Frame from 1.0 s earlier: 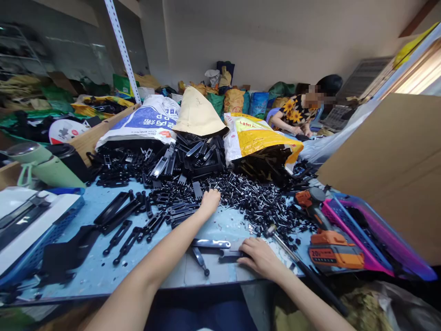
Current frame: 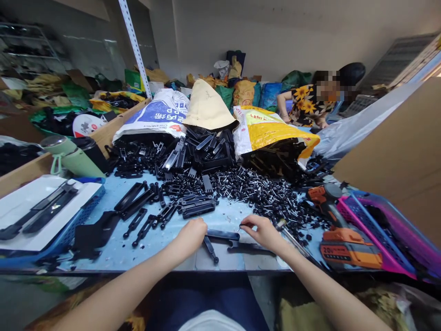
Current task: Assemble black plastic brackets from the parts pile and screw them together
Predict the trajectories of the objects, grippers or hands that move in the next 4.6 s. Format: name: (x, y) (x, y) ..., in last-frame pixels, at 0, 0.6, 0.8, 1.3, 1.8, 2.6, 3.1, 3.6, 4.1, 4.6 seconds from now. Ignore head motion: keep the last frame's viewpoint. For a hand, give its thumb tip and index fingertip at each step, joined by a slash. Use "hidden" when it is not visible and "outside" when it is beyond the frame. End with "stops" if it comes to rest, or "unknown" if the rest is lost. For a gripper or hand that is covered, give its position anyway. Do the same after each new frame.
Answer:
black plastic bracket body: (222, 235) (221, 234) (222, 234) (220, 236) (227, 236) (207, 216) (196, 205) (195, 211) stops
black plastic bracket body: hidden hidden hidden hidden hidden hidden (212, 181) (224, 222) (226, 230) (226, 234)
black plastic link arm: hidden hidden hidden hidden hidden hidden hidden hidden (204, 239) (203, 227)
left hand: (205, 229)/(204, 237) (208, 226)/(207, 233) (208, 229)/(208, 229) (202, 236)/(209, 230) (228, 251)/(232, 233) (210, 272)/(216, 238) (210, 218)/(209, 205) unknown
right hand: (243, 226)/(243, 227) (242, 232)/(238, 234) (244, 234)/(238, 236) (242, 239)/(235, 234) (243, 251)/(236, 235) (208, 220)/(201, 216) (210, 186)/(212, 182) (227, 229)/(225, 219) (224, 237)/(219, 220) (224, 222)/(220, 214)

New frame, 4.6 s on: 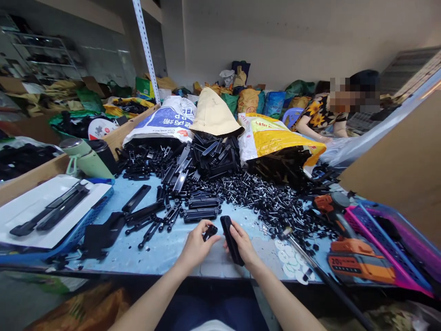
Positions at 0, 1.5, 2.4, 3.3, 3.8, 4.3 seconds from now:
black plastic bracket body: (232, 240) (226, 244) (222, 246) (216, 248) (226, 243) (226, 243)
black plastic link arm: (209, 232) (214, 265) hidden hidden (213, 259) (213, 259)
black plastic channel arm: hidden (288, 174) (252, 259) (249, 254) (259, 251) (259, 251)
left hand: (218, 235)/(215, 225) (218, 240)/(230, 236) (231, 242)/(236, 231) (241, 266)/(234, 248) (236, 199)/(237, 200) (206, 225)/(210, 225)
right hand: (230, 227)/(225, 219) (282, 175)/(287, 173) (255, 264)/(252, 258) (251, 260)/(256, 254) (257, 233)/(256, 228) (255, 208)/(254, 207)

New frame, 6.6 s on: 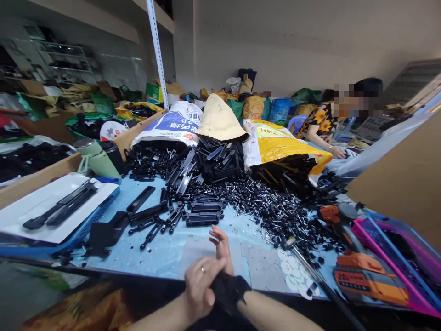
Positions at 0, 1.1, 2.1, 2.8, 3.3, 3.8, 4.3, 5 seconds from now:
black plastic bracket body: hidden (244, 208) (230, 245) (224, 256) (211, 249) (201, 238) (209, 251) (219, 250)
black plastic link arm: hidden (161, 188) (221, 228) (212, 264) (210, 270) (202, 258) hidden hidden
black plastic channel arm: hidden hidden hidden hidden hidden (291, 175) (238, 267) (250, 262)
left hand: (216, 298)/(226, 262) (165, 184)/(161, 184) (222, 235)/(224, 222) (195, 245)/(203, 235) (218, 252)/(226, 248) (209, 241)/(215, 236) (226, 260)/(228, 246) (246, 253)/(242, 238)
right hand: (219, 241)/(213, 230) (243, 190)/(235, 193) (226, 241)/(224, 222) (287, 186)/(282, 187) (290, 189)/(286, 191) (287, 185)/(283, 187) (237, 273)/(240, 265) (247, 270)/(250, 264)

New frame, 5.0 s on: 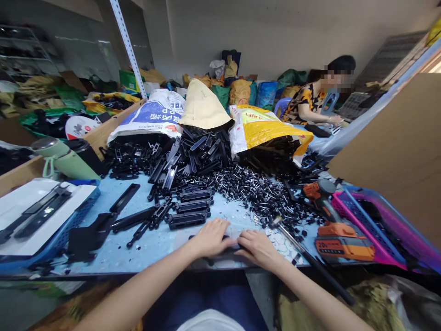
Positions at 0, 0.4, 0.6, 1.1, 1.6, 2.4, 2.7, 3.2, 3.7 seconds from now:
black plastic bracket body: (209, 239) (217, 240) (217, 240) (215, 241) (216, 241) (221, 243) (218, 244) (216, 243) hidden
black plastic channel arm: (234, 246) (242, 253) (242, 253) (242, 253) (242, 253) (235, 253) (241, 251) (236, 249) hidden
left hand: (234, 238)/(230, 224) (229, 198)/(234, 200) (223, 204)/(226, 203) (193, 232)/(196, 229) (198, 239)/(204, 232) (226, 258)/(227, 237) (231, 256)/(230, 239) (231, 258)/(230, 238) (199, 299)/(221, 305)
right hand: (235, 253)/(239, 247) (245, 220)/(242, 217) (243, 207)/(241, 207) (240, 235)/(238, 242) (236, 237)/(235, 241) (235, 242)/(230, 236) (240, 255)/(234, 238) (242, 256)/(232, 243) (239, 279)/(218, 283)

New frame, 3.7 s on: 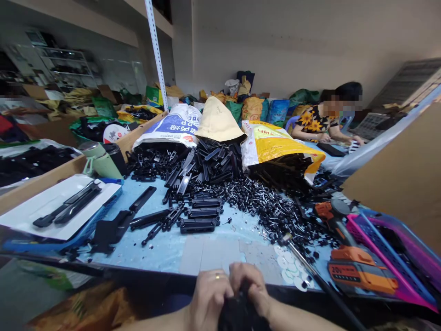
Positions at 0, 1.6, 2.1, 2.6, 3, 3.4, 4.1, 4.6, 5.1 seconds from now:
black plastic bracket body: hidden (222, 191) (227, 240) (227, 238) (231, 228) (226, 230) (218, 246) stops
black plastic link arm: hidden hidden (179, 180) (212, 225) (221, 226) (219, 224) hidden hidden hidden
black plastic channel arm: hidden hidden hidden hidden hidden hidden (277, 198) (252, 254) (254, 252)
right hand: (250, 284)/(228, 288) (219, 187)/(221, 190) (231, 246)/(230, 235) (226, 224)/(221, 213) (230, 235)/(224, 219) (225, 235)/(222, 218) (274, 208)/(273, 204) (247, 265)/(251, 262) (247, 264)/(252, 261)

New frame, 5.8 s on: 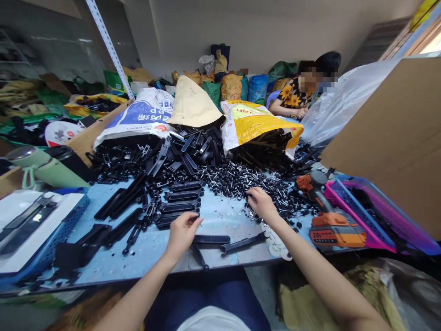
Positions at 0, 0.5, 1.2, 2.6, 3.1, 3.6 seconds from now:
black plastic bracket body: (212, 240) (212, 241) (212, 240) (178, 241) stops
black plastic channel arm: (244, 243) (244, 243) (238, 251) hidden hidden hidden
orange cordless drill: (326, 210) (326, 210) (326, 210) (324, 211) (325, 207) (211, 175)
left hand: (204, 218)/(202, 217) (195, 238)/(196, 233) (192, 244)/(197, 236) (198, 196)/(191, 188) (199, 206)/(192, 192) (208, 206)/(198, 192)
right hand: (249, 197)/(244, 195) (232, 236)/(230, 240) (231, 247)/(224, 239) (308, 192)/(316, 199) (300, 191)/(308, 197) (197, 183)/(198, 181)

